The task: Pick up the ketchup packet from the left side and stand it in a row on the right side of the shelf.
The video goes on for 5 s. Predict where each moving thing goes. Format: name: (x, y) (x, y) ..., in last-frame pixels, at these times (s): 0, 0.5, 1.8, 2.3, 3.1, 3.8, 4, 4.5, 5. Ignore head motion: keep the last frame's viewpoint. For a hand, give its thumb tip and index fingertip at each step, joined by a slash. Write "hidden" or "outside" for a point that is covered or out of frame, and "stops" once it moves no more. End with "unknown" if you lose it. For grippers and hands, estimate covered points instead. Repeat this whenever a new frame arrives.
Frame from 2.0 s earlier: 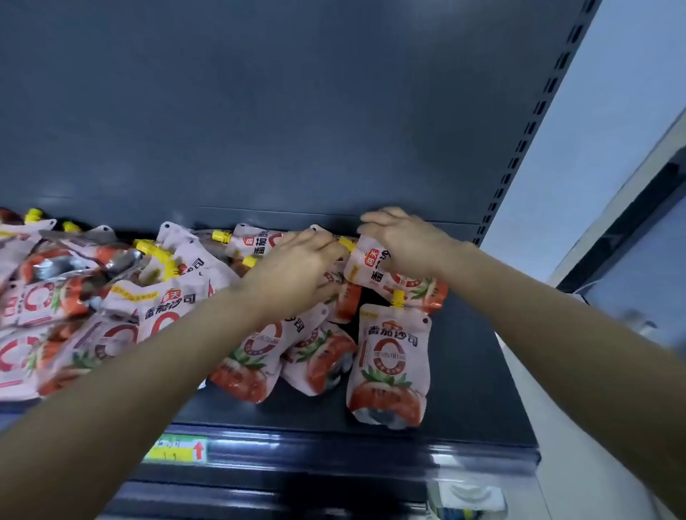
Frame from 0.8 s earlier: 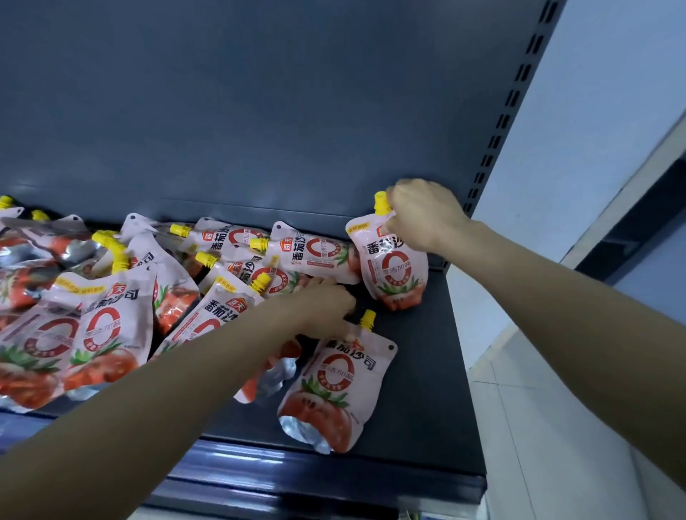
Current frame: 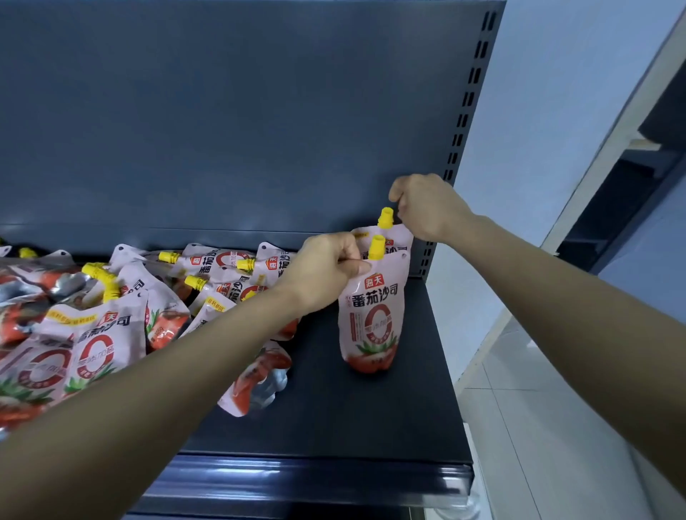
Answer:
pink ketchup pouch: (373, 311) (381, 298) (370, 270) stops
pink ketchup pouch: (273, 264) (273, 264) (273, 264) (281, 276) (216, 234) (339, 341) (382, 347) (346, 325) (346, 325)
pink ketchup pouch: (212, 313) (212, 313) (212, 313) (156, 371) (128, 383) (220, 425) (293, 416) (371, 379) (370, 383)
left hand: (368, 262)/(352, 271) (386, 262)/(371, 263) (220, 318)/(232, 293) (212, 317)/(213, 308) (194, 325)/(174, 321) (261, 359)/(248, 354) (309, 357)/(283, 359) (376, 330)/(373, 333) (373, 346)/(370, 341)
right hand: (415, 208)/(397, 203) (408, 197)/(398, 194) (259, 272)/(230, 264) (255, 260)/(246, 262) (246, 164)/(254, 160) (337, 247)/(352, 251) (377, 267)/(389, 267) (418, 236)/(421, 255) (397, 233)/(395, 242)

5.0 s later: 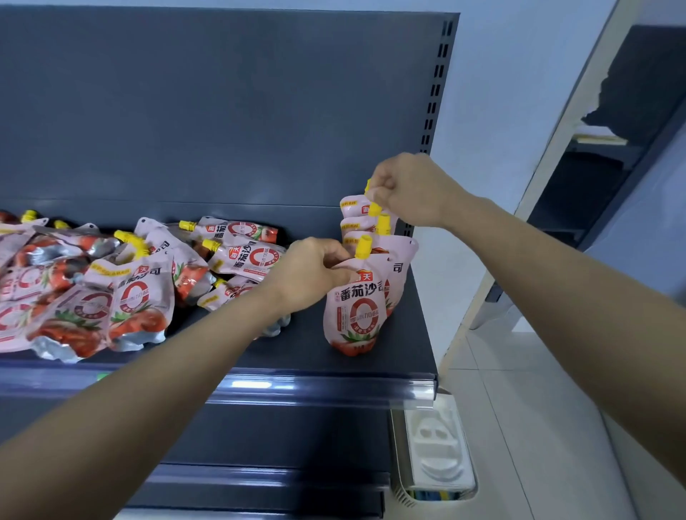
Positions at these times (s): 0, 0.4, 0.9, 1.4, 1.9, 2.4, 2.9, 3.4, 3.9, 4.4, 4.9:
pink ketchup pouch: (251, 258) (251, 258) (251, 258) (251, 258) (251, 258) (221, 241) (234, 224) (265, 218) (275, 227) (278, 228) (280, 236)
pink ketchup pouch: (236, 231) (236, 231) (236, 231) (236, 231) (236, 231) (236, 231) (240, 236) (255, 223) (271, 219) (279, 212) (252, 206)
left hand: (358, 272)/(356, 270) (293, 216)/(283, 176) (180, 211)/(155, 161) (146, 241)/(135, 206) (167, 244)/(161, 216) (182, 230)/(179, 216) (210, 228)/(195, 227) (233, 206)/(228, 196) (254, 211)/(251, 211) (266, 204)/(275, 198) (237, 186)/(240, 160)
right hand: (376, 187)/(376, 196) (329, 180)/(328, 142) (247, 183)/(236, 138) (213, 210)/(199, 196) (232, 238)/(207, 231) (229, 259)/(230, 250) (260, 215)/(251, 204) (296, 203)/(286, 195) (305, 208)/(308, 205) (307, 208)/(305, 199) (289, 181)/(288, 161)

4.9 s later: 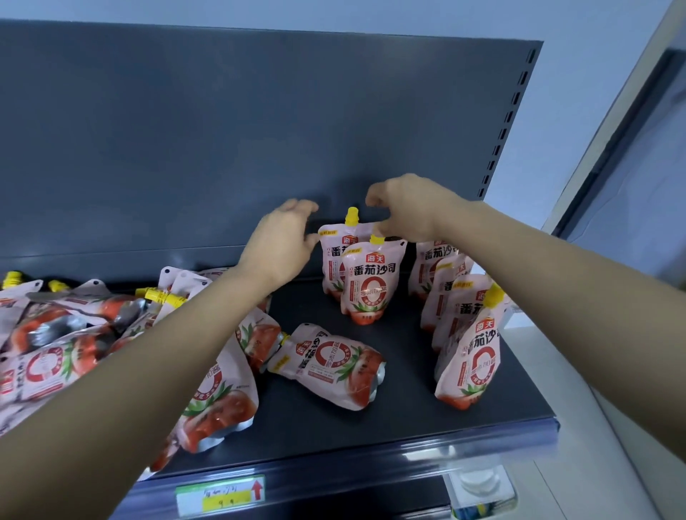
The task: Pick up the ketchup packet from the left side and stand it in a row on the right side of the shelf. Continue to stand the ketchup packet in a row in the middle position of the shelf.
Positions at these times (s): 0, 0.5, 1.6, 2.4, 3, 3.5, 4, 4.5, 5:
pink ketchup pouch: (329, 365) (329, 365) (333, 371) (303, 322) (343, 314) (343, 319) (345, 323) (347, 301) (347, 301)
pink ketchup pouch: (218, 395) (218, 395) (218, 395) (222, 370) (222, 375) (225, 378) (242, 382) (357, 340) (360, 351)
left hand: (314, 233)/(312, 202) (271, 210)/(242, 128) (188, 383)/(160, 333) (201, 337)/(182, 344) (208, 341)/(172, 348) (209, 352)/(179, 355) (228, 337)/(203, 337) (351, 312)/(345, 315) (336, 283)/(329, 269)
right hand: (380, 225)/(369, 201) (321, 198)/(314, 144) (303, 368)/(309, 332) (322, 288)/(330, 278) (378, 260)/(374, 249) (362, 271)/(353, 253) (370, 258)/(356, 245) (411, 242)/(387, 235) (382, 224)/(366, 214)

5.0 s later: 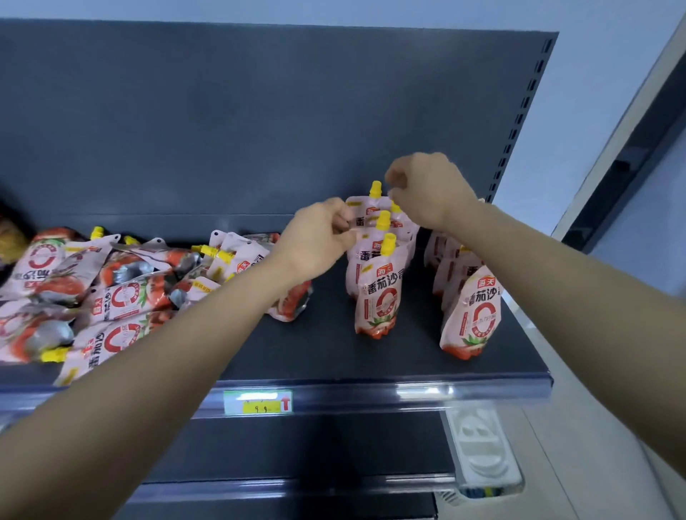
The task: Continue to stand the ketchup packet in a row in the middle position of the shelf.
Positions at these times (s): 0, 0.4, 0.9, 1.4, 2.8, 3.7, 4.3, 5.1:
pink ketchup pouch: (268, 277) (268, 277) (268, 277) (268, 277) (298, 240) (289, 224) (275, 214) (275, 214)
pink ketchup pouch: (200, 292) (200, 292) (200, 292) (200, 292) (208, 288) (229, 269) (233, 274) (166, 291)
pink ketchup pouch: hidden (281, 265) (281, 265) (281, 265) (281, 265) (281, 265) (281, 265) (264, 272)
left hand: (359, 233)/(354, 223) (294, 178)/(281, 113) (214, 182)/(180, 107) (190, 258)/(188, 221) (225, 256)/(230, 252) (235, 246)/(234, 248) (233, 251)/(234, 252) (151, 273)/(132, 284)
right hand: (400, 187)/(388, 180) (337, 162)/(334, 106) (263, 152)/(251, 98) (233, 237)/(232, 211) (315, 199)/(308, 200) (317, 194)/(307, 199) (275, 186)/(271, 181) (240, 279)/(220, 253)

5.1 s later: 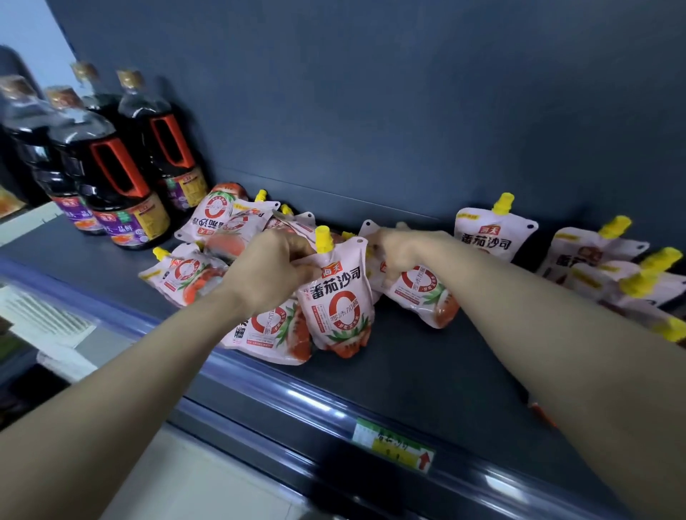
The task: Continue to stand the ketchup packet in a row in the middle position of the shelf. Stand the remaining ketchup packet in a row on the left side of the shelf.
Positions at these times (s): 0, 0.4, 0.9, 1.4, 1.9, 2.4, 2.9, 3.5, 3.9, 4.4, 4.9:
pink ketchup pouch: (338, 298) (355, 307) (422, 310) (475, 310) (474, 315) (451, 304) stops
pink ketchup pouch: (415, 284) (436, 276) (487, 279) (498, 263) stops
pink ketchup pouch: hidden (392, 250) (392, 250) (392, 250) (392, 250) (392, 250) (380, 255) (383, 230) (401, 230) (403, 235) (407, 190)
pink ketchup pouch: (356, 297) (356, 297) (356, 297) (356, 297) (356, 297) (356, 297) (356, 297) (356, 297) (339, 264) (346, 270) (341, 255)
left hand: (321, 268)/(308, 281) (349, 272)/(350, 278) (419, 273)/(420, 275) (473, 275)/(472, 278) (477, 284)/(476, 279) (343, 205)/(345, 185) (308, 249)/(315, 236) (333, 244)/(338, 235) (367, 254)/(369, 237) (376, 267)/(368, 254) (360, 230)/(366, 230)
right hand: (388, 286)/(371, 249) (425, 237)/(420, 232) (513, 236)/(492, 227) (555, 217)/(519, 208) (520, 190)/(485, 188) (411, 201)/(394, 179) (362, 258)/(344, 230) (380, 206)/(364, 209) (428, 201)/(409, 204) (429, 204)/(415, 203) (446, 142)/(430, 148)

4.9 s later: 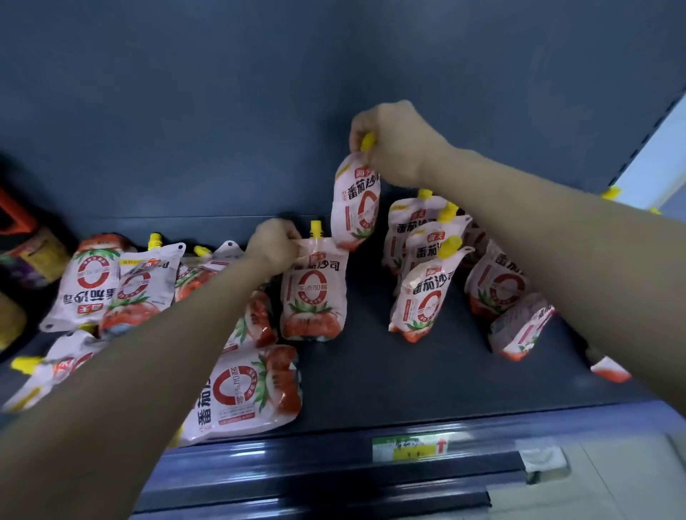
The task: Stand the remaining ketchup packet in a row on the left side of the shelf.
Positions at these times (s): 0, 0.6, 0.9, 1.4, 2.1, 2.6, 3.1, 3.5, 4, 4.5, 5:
pink ketchup pouch: (356, 201) (384, 203) (447, 287) (427, 321) (441, 334) stops
pink ketchup pouch: (314, 288) (319, 301) (369, 322) (384, 360) (362, 323) (21, 420) outside (82, 378) (271, 280) (313, 261) (325, 256)
pink ketchup pouch: (242, 392) (242, 392) (242, 392) (242, 392) (242, 392) (242, 392) (251, 385) (287, 353) (342, 241) (338, 218) (341, 207)
left hand: (295, 248)/(301, 247) (286, 241)/(289, 245) (322, 261)/(326, 270) (334, 304)/(339, 311) (315, 259)/(318, 274) outside/(1, 324) outside (97, 294)/(83, 312) (264, 231)/(262, 242) (308, 229)/(306, 235) (316, 229)/(313, 234)
right hand: (368, 144)/(353, 152) (402, 95)/(405, 111) (509, 186)/(467, 203) (463, 285)/(446, 282) (408, 255)/(389, 245) (209, 364)/(195, 343) (190, 402)/(182, 365) (249, 303)/(249, 297) (345, 193)/(340, 195) (340, 195)/(333, 192) (346, 178)/(328, 180)

